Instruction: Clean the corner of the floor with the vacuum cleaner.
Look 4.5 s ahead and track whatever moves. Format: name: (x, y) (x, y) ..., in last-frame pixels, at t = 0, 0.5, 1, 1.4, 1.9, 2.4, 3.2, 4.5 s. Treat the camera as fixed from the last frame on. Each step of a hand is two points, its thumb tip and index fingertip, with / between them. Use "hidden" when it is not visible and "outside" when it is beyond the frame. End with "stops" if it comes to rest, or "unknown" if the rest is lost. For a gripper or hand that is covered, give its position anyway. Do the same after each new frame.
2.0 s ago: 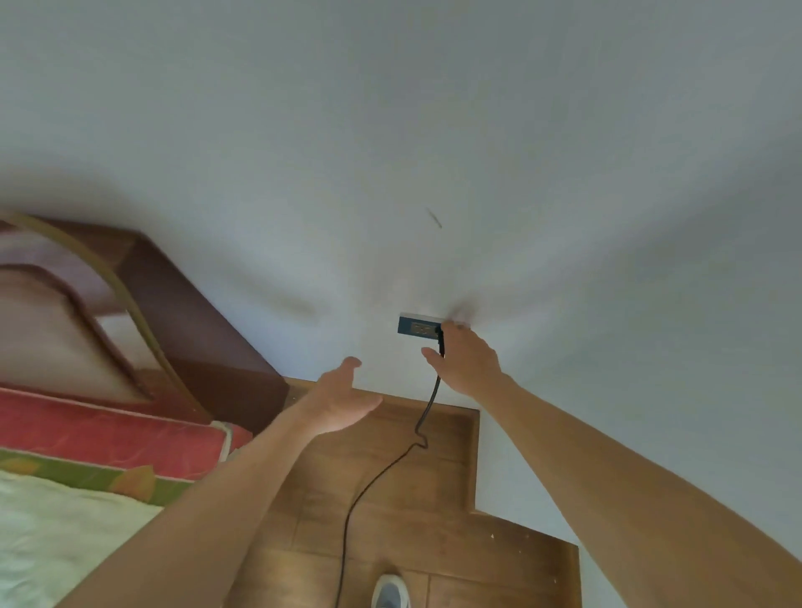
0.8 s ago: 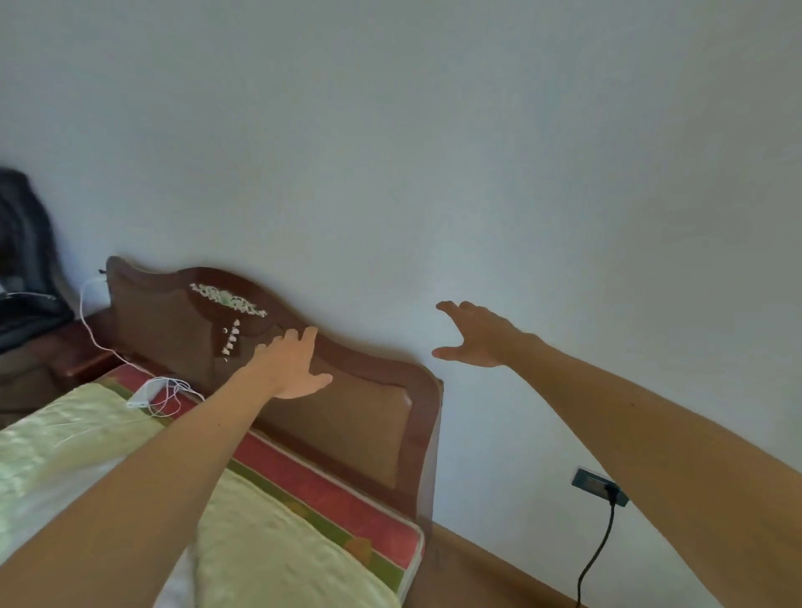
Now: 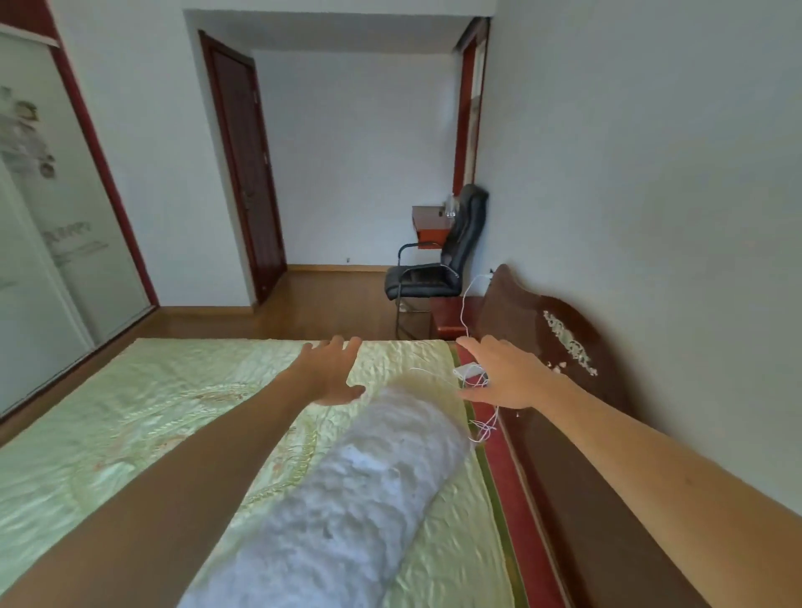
left hand: (366, 386)/(358, 336) (11, 473)/outside outside unknown
right hand: (454, 390)/(456, 335) (213, 411)/(212, 351) outside outside unknown

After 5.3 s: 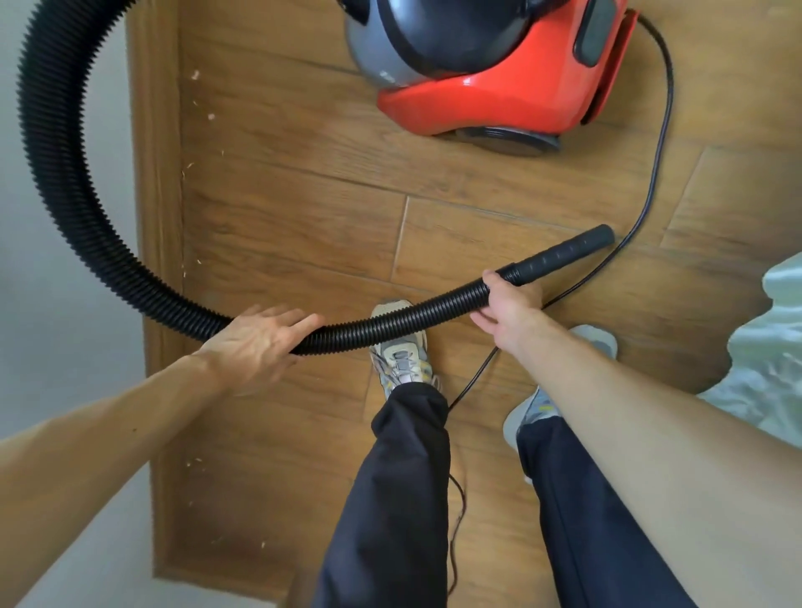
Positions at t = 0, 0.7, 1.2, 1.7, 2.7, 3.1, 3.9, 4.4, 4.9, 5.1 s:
black ribbed vacuum hose with nozzle: (420, 317) (539, 293) (515, 177) (253, 406) (124, 578) (176, 607) outside (221, 603) (254, 454) (299, 387)
red and grey vacuum cleaner body: (489, 60) (489, 60) (489, 60) (489, 60) (439, 23) (373, 105) (441, 88) (484, 77) stops
left hand: (305, 350)/(325, 313) (399, 378)/(433, 302) (538, 423)/(510, 341) (469, 487)/(432, 499) outside outside outside outside (331, 468)/(249, 443) (387, 397)/(299, 365)
right hand: (483, 276)/(497, 280) (599, 196)/(644, 189) (517, 214)/outside (217, 539)/(22, 373) outside/(51, 547) outside/(132, 591) outside (193, 588)/(188, 508) (443, 281)/(476, 220) (514, 167)/(566, 121)

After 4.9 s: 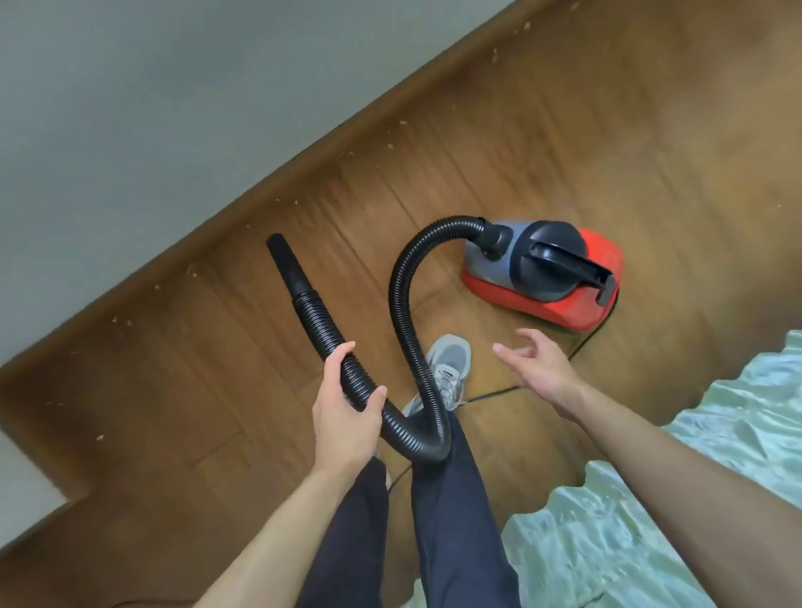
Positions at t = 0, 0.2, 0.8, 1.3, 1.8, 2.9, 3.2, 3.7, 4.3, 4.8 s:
black ribbed vacuum hose with nozzle: (333, 351) (392, 336) (445, 319) (440, 323) (372, 329) (177, 437) (142, 475) (118, 504) (99, 501) (98, 485)
left hand: (382, 389)/(361, 344) (437, 375)/(418, 328) (491, 359)/(471, 319) (486, 365)/(466, 326) (424, 370)/(397, 327) (236, 453)/(175, 433) (199, 484)/(141, 471) (164, 504)/(117, 501) (123, 502)/(87, 501) (121, 486)/(83, 485)
right hand: (493, 344)/(514, 330) (553, 324)/(575, 322) (575, 252)/(583, 268) (571, 255)/(572, 268) (444, 311)/(464, 285) (165, 437)/(132, 406) (127, 471)/(102, 457) (103, 507)/(84, 489) (97, 499)/(83, 486) (98, 483)/(85, 475)

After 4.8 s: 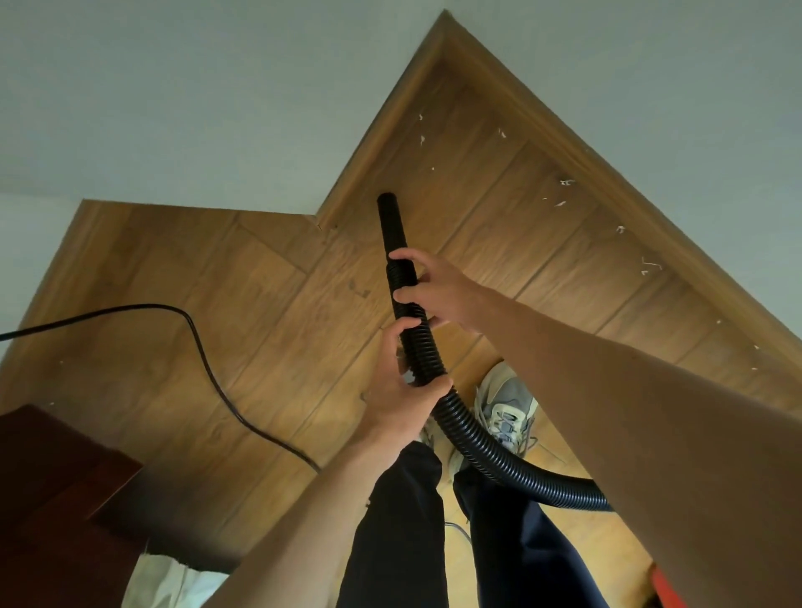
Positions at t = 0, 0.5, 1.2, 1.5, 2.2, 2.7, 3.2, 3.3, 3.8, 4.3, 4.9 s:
black ribbed vacuum hose with nozzle: (411, 315) (440, 288) (440, 250) (447, 239) (493, 262) (521, 272) (528, 318) (533, 320) (549, 306) (552, 315) (551, 308)
left hand: (452, 382)/(430, 322) (476, 350)/(454, 293) (479, 310)/(458, 252) (485, 301)/(465, 243) (516, 328)/(511, 264) (535, 340)/(540, 278) (538, 389)/(544, 331) (545, 390)/(551, 334) (561, 373)/(569, 315) (560, 382)/(574, 329) (560, 374)/(576, 320)
right hand: (396, 296)/(386, 257) (428, 266)/(421, 226) (425, 227)/(416, 185) (431, 214)/(422, 175) (484, 232)/(491, 193) (515, 242)/(522, 204) (522, 290)/(530, 254) (530, 292)/(539, 256) (546, 276)/(556, 239) (552, 287)/(564, 251) (552, 278)/(565, 242)

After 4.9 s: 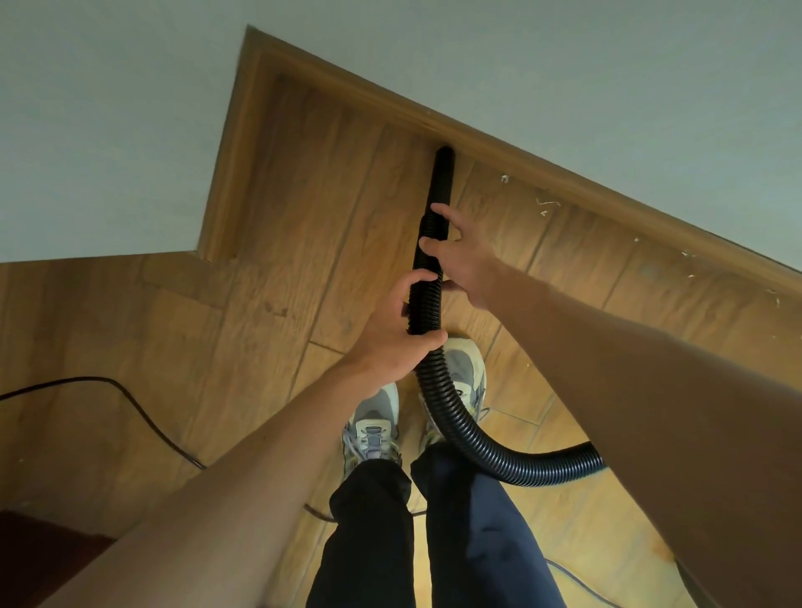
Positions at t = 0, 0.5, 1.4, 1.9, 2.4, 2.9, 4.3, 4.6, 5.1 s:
black ribbed vacuum hose with nozzle: (426, 272) (445, 291) (444, 291) (481, 304) (516, 330) (506, 345) (577, 377) (594, 365) (623, 358)
red and grey vacuum cleaner body: (663, 509) (663, 509) (663, 509) (663, 509) (663, 509) (663, 509) (663, 509) (663, 509) outside
left hand: (446, 333)/(442, 276) (459, 357)/(463, 300) (457, 355)/(460, 301) (489, 366)/(500, 314) (524, 393)/(538, 340) (515, 411)/(525, 359) (580, 439)/(605, 394) (591, 424)/(623, 380) (619, 415)/(659, 373)
right hand: (423, 242)/(430, 205) (446, 262)/(458, 226) (444, 263)/(454, 226) (484, 277)/(497, 241) (521, 303)/(533, 268) (509, 320)/(516, 282) (577, 359)/(591, 313) (595, 346)/(612, 303) (625, 337)/(638, 293)

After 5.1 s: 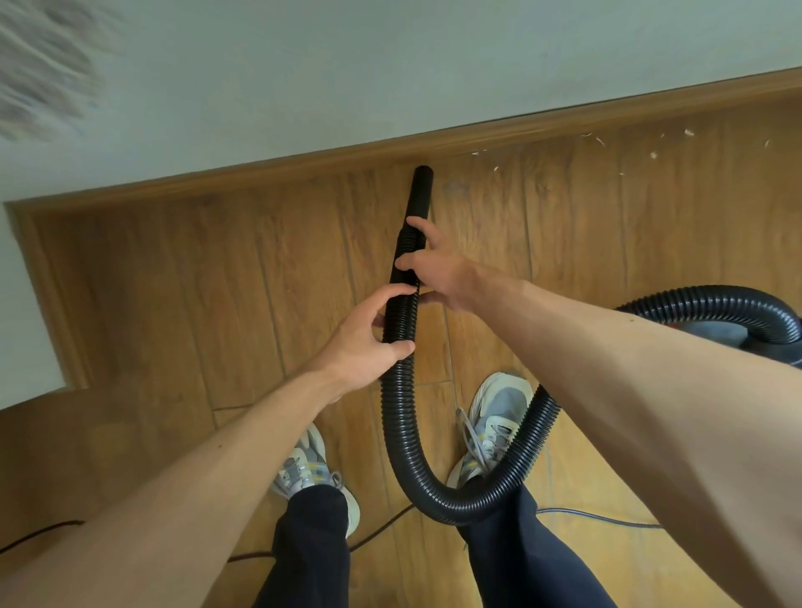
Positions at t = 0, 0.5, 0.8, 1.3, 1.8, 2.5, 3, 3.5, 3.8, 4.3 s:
black ribbed vacuum hose with nozzle: (402, 288) (449, 275) (474, 273) (460, 267) (471, 261) (557, 255) (600, 262) (589, 250) (547, 240) (488, 241)
red and grey vacuum cleaner body: (752, 345) outside outside stops
left hand: (413, 344)/(421, 287) (454, 342)/(470, 279) (478, 341)/(496, 275) (470, 335)/(484, 267) (481, 327)/(497, 262) (553, 316)/(588, 256) (594, 319)/(628, 268) (589, 306)/(622, 256) (556, 298)/(577, 245) (507, 297)/(521, 242)
right hand: (401, 268)/(405, 220) (446, 254)/(451, 207) (471, 251)/(475, 204) (455, 245)/(460, 202) (467, 240)/(474, 194) (561, 233)/(575, 192) (605, 239)/(626, 205) (586, 230)/(609, 196) (541, 221)/(558, 181) (478, 221)/(491, 176)

